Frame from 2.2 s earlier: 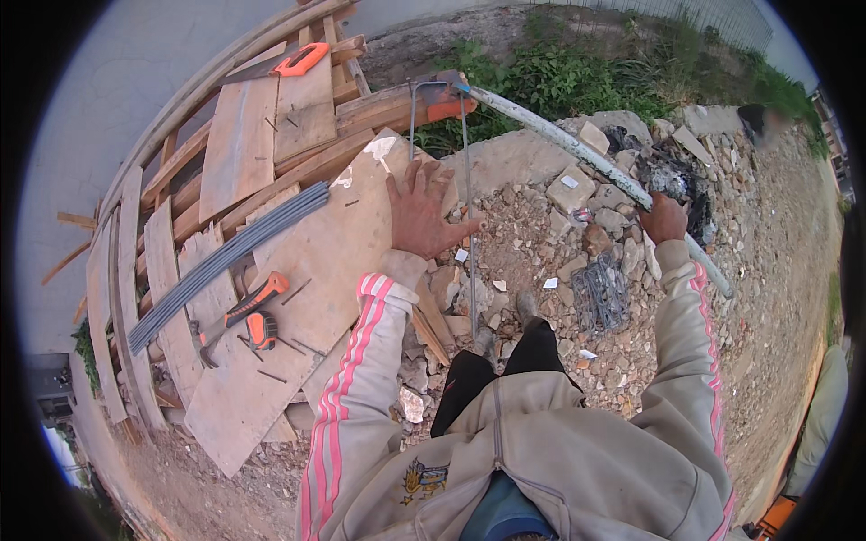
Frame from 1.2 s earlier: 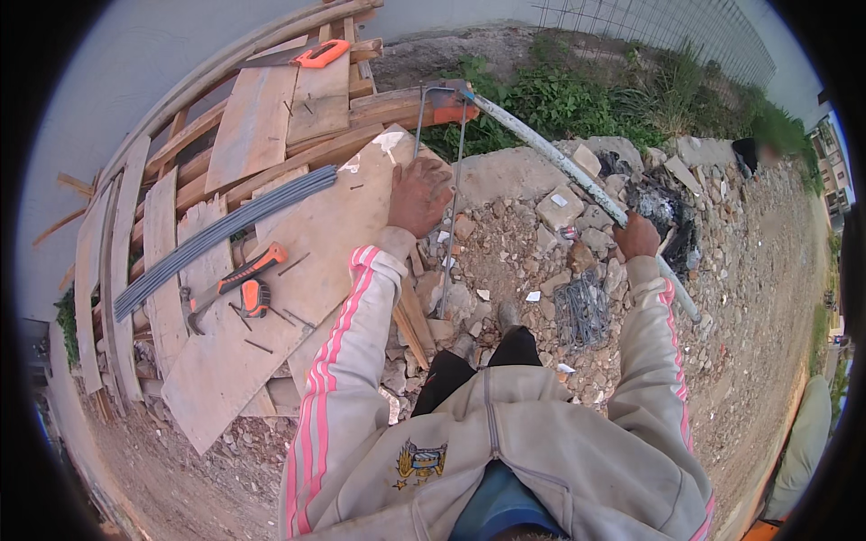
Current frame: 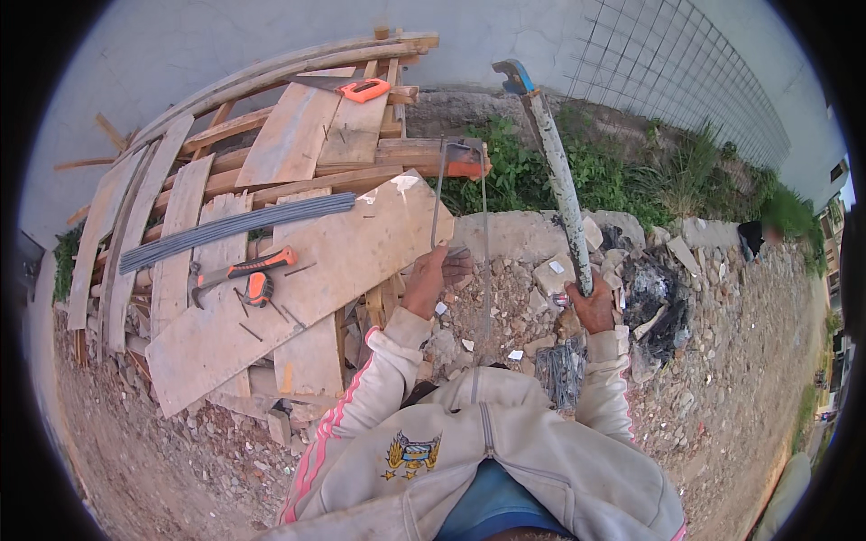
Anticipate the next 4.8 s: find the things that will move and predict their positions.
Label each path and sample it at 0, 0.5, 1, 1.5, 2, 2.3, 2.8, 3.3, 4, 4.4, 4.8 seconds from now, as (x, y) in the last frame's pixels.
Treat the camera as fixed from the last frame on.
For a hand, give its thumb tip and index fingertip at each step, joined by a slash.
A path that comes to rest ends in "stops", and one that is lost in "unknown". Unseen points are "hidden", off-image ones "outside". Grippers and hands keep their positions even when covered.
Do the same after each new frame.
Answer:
long white rebar bender with blue hook: (562, 183) (576, 126) (576, 78) (679, 105) (657, 143) (608, 144) (533, 134) (494, 114) (470, 115) (467, 127) (475, 125)
bent steel rebar stirrup: (461, 223) (488, 192) (509, 158) (522, 146) (542, 180) (526, 159) (450, 168) (421, 156) (407, 162) stops
left hand: (439, 241)/(462, 253) (465, 185)/(493, 199) (459, 155)/(493, 167) (457, 159)/(492, 167) (468, 167)/(469, 170) (472, 146)/(467, 142) (416, 170)/(413, 174) (383, 166)/(381, 169) (377, 165)/(350, 161) (394, 158)/(354, 146) (403, 160)/(352, 149)
right hand: (568, 282)/(576, 274) (533, 235)/(541, 222) (534, 173)/(535, 151) (589, 147)/(585, 143) (627, 204)/(613, 195) (610, 205)/(602, 199) (543, 180)/(550, 181) (508, 151)/(515, 150) (489, 157)/(491, 156) (488, 163)/(492, 163) (489, 160)/(497, 161)

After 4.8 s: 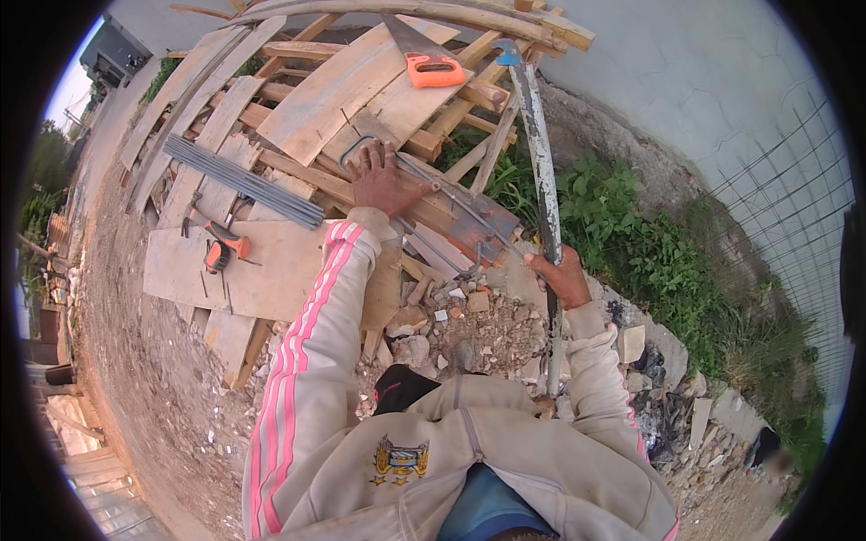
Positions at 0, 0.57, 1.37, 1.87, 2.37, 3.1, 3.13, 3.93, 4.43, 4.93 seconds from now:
long white rebar bender with blue hook: (547, 196) (589, 222) (604, 288) (621, 269) (606, 239) (603, 250) (602, 251) (564, 346) (563, 342) (576, 357)
right hand: (529, 255)/(541, 260) (587, 301)/(599, 304) (628, 335)/(639, 334) (661, 281)/(667, 270) (651, 227)/(649, 215) (645, 248)/(647, 235) (647, 250)/(649, 238) (575, 396)/(589, 391) (574, 410)/(589, 402) (591, 430)/(603, 429)

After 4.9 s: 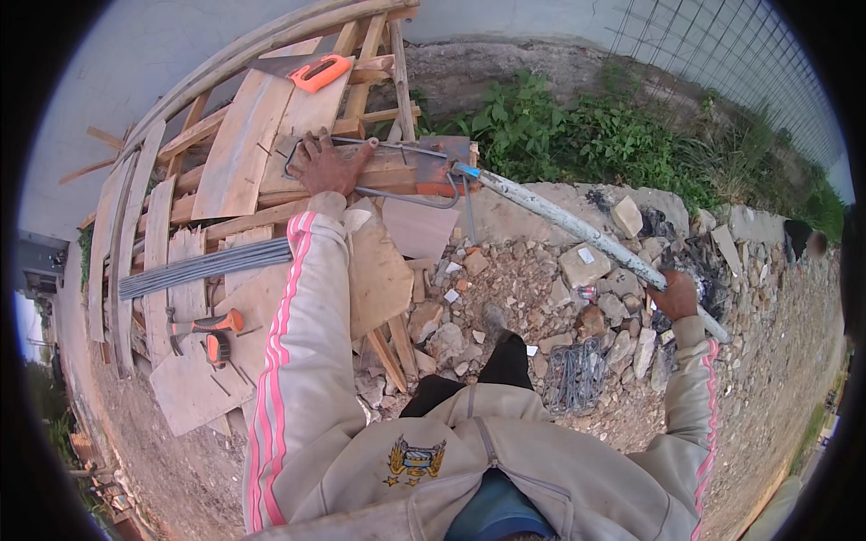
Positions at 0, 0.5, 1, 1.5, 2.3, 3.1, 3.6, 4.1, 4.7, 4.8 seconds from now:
long white rebar bender with blue hook: (593, 237) (598, 241) (590, 254) (581, 278) (566, 293) (566, 207) (473, 123) (506, 104) (448, 104) (448, 103)
bent steel rebar stirrup: (382, 169) (377, 169) (375, 167) (372, 168) (367, 167) (376, 167) (366, 173) (348, 188) (416, 237) (415, 238)
left hand: (374, 147)/(317, 132) (469, 207)/(446, 198) (469, 222)/(448, 213) (455, 215)/(441, 216) (452, 214)/(440, 213) (370, 152)/(363, 135) (360, 150)/(353, 144) (337, 162)/(328, 160) (381, 255)/(371, 249) (382, 254)/(369, 244)
right hand: (651, 288)/(659, 281) (653, 293)/(662, 278) (643, 314)/(655, 303) (624, 349)/(636, 341) (595, 381)/(609, 375) (597, 333)/(604, 329) (484, 219)/(485, 217) (481, 191)/(480, 189) (477, 166)/(483, 165) (478, 166)/(482, 163)

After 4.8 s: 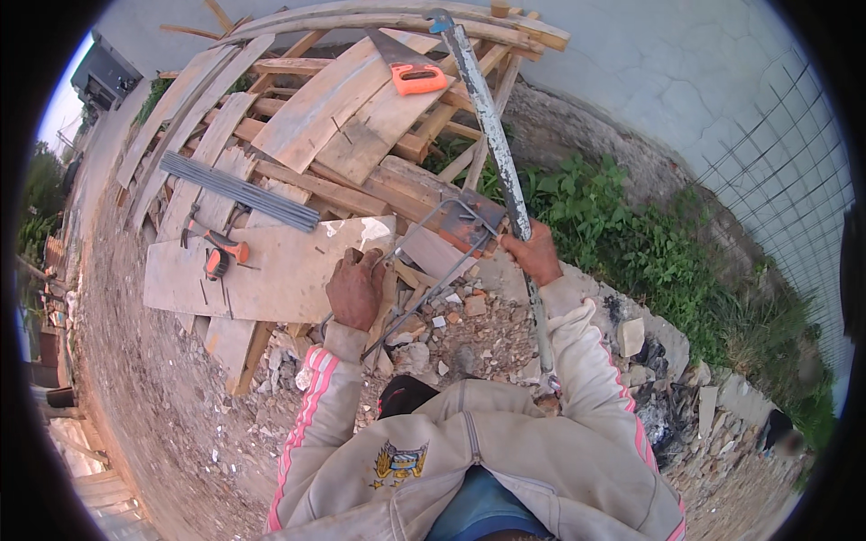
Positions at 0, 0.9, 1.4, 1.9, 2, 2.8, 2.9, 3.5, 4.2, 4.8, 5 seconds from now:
long white rebar bender with blue hook: (507, 169) (514, 168) (515, 168) (607, 245) (600, 252) (619, 232) (616, 228) (604, 232) (579, 310) (572, 345) (550, 359)
bent steel rebar stirrup: (417, 270) (409, 270) (406, 274) (410, 279) (410, 278) (407, 279) (407, 278) (408, 276) (399, 281) (412, 273) (418, 275)
left hand: (383, 269)/(377, 255) (448, 277)/(414, 225) (449, 279)/(417, 221) (450, 280)/(419, 222) (450, 280)/(418, 222) (449, 278)/(420, 221) (448, 279)/(419, 221) (444, 280)/(416, 222) (449, 274)/(417, 221) (464, 264)/(434, 214) (470, 269)/(442, 218)
right hand: (503, 237)/(508, 237) (502, 238)/(510, 239) (505, 240)/(514, 245) (627, 300)/(635, 296) (635, 301)/(646, 297) (660, 220)/(663, 214) (656, 212)/(658, 204) (644, 210)/(650, 207) (603, 358)/(616, 354) (569, 390)/(585, 381) (540, 404)/(556, 403)

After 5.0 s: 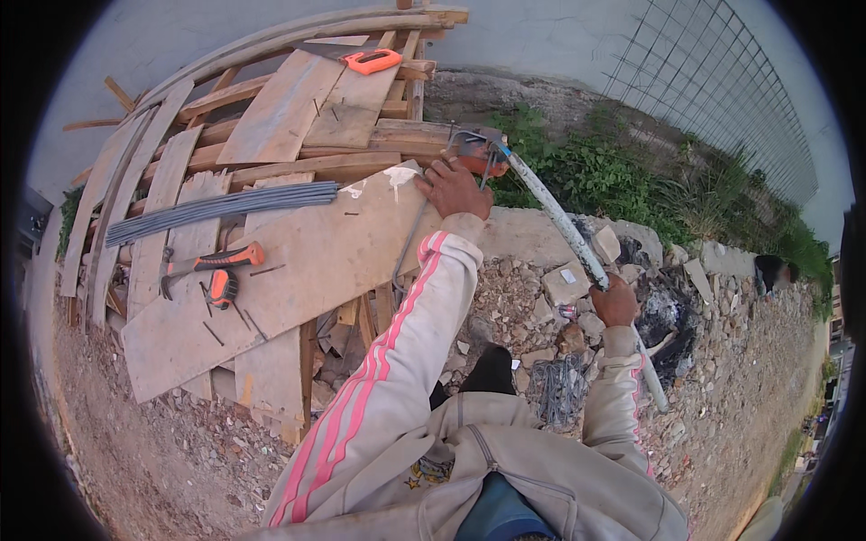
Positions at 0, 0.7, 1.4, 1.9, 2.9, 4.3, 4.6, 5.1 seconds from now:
long white rebar bender with blue hook: (579, 246) (559, 256) (554, 281) (562, 271) (520, 319) (591, 261) (623, 351) (626, 338)
bent steel rebar stirrup: (440, 219) (431, 214) (441, 217) (443, 220) (457, 214) (469, 209) (528, 246) (581, 359)
left hand: (486, 191)/(445, 157) (471, 197)/(432, 164) (483, 187)/(446, 158) (482, 189)/(441, 156) (470, 178)/(448, 157) (505, 180)/(457, 147) (536, 235)/(536, 180) (549, 334)/(607, 285)
right hand: (594, 286)/(603, 280) (602, 331)/(604, 329) (567, 366)/(580, 373) (591, 362)/(603, 365) (506, 417)/(511, 425) (538, 425)/(545, 412) (540, 421)/(549, 416) (544, 416)/(551, 412)

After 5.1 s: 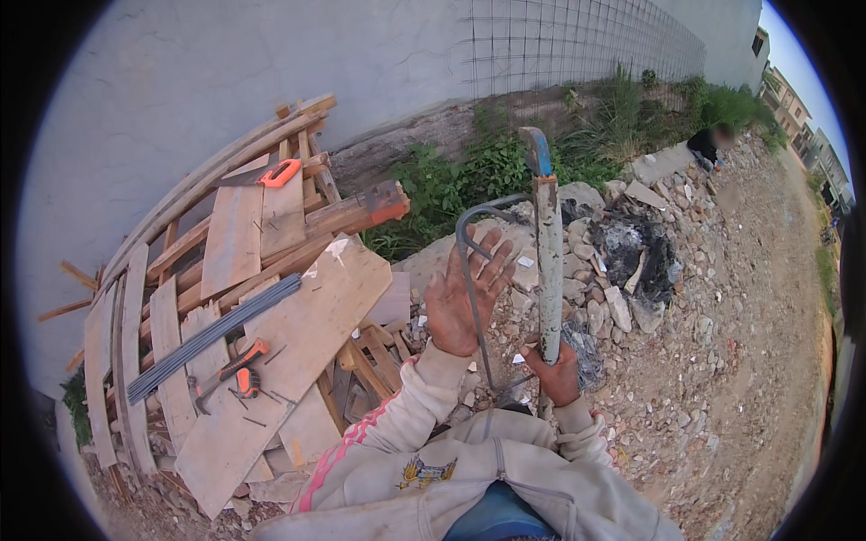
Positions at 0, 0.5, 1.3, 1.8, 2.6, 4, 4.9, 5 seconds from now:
long white rebar bender with blue hook: (549, 264) (560, 258) (540, 235) (510, 258) (502, 204) (429, 202) (631, 283) (631, 286)
bent steel rebar stirrup: (507, 291) (515, 307) (484, 314) (467, 326) (454, 257) (422, 236) (604, 300) (596, 297)
left hand: (444, 273)/(478, 231) (431, 262)/(464, 270) (380, 321)/(404, 322) (365, 326)/(386, 325) (472, 253)/(451, 246) (400, 236)/(399, 233) (569, 305)/(567, 298) (560, 304)/(558, 300)
right hand: (524, 354)/(531, 350) (557, 344)/(562, 329) (568, 320)/(579, 298) (545, 334)/(558, 316) (505, 284)/(513, 280) (447, 236)/(445, 237) (638, 316)/(647, 312) (638, 322)/(648, 319)

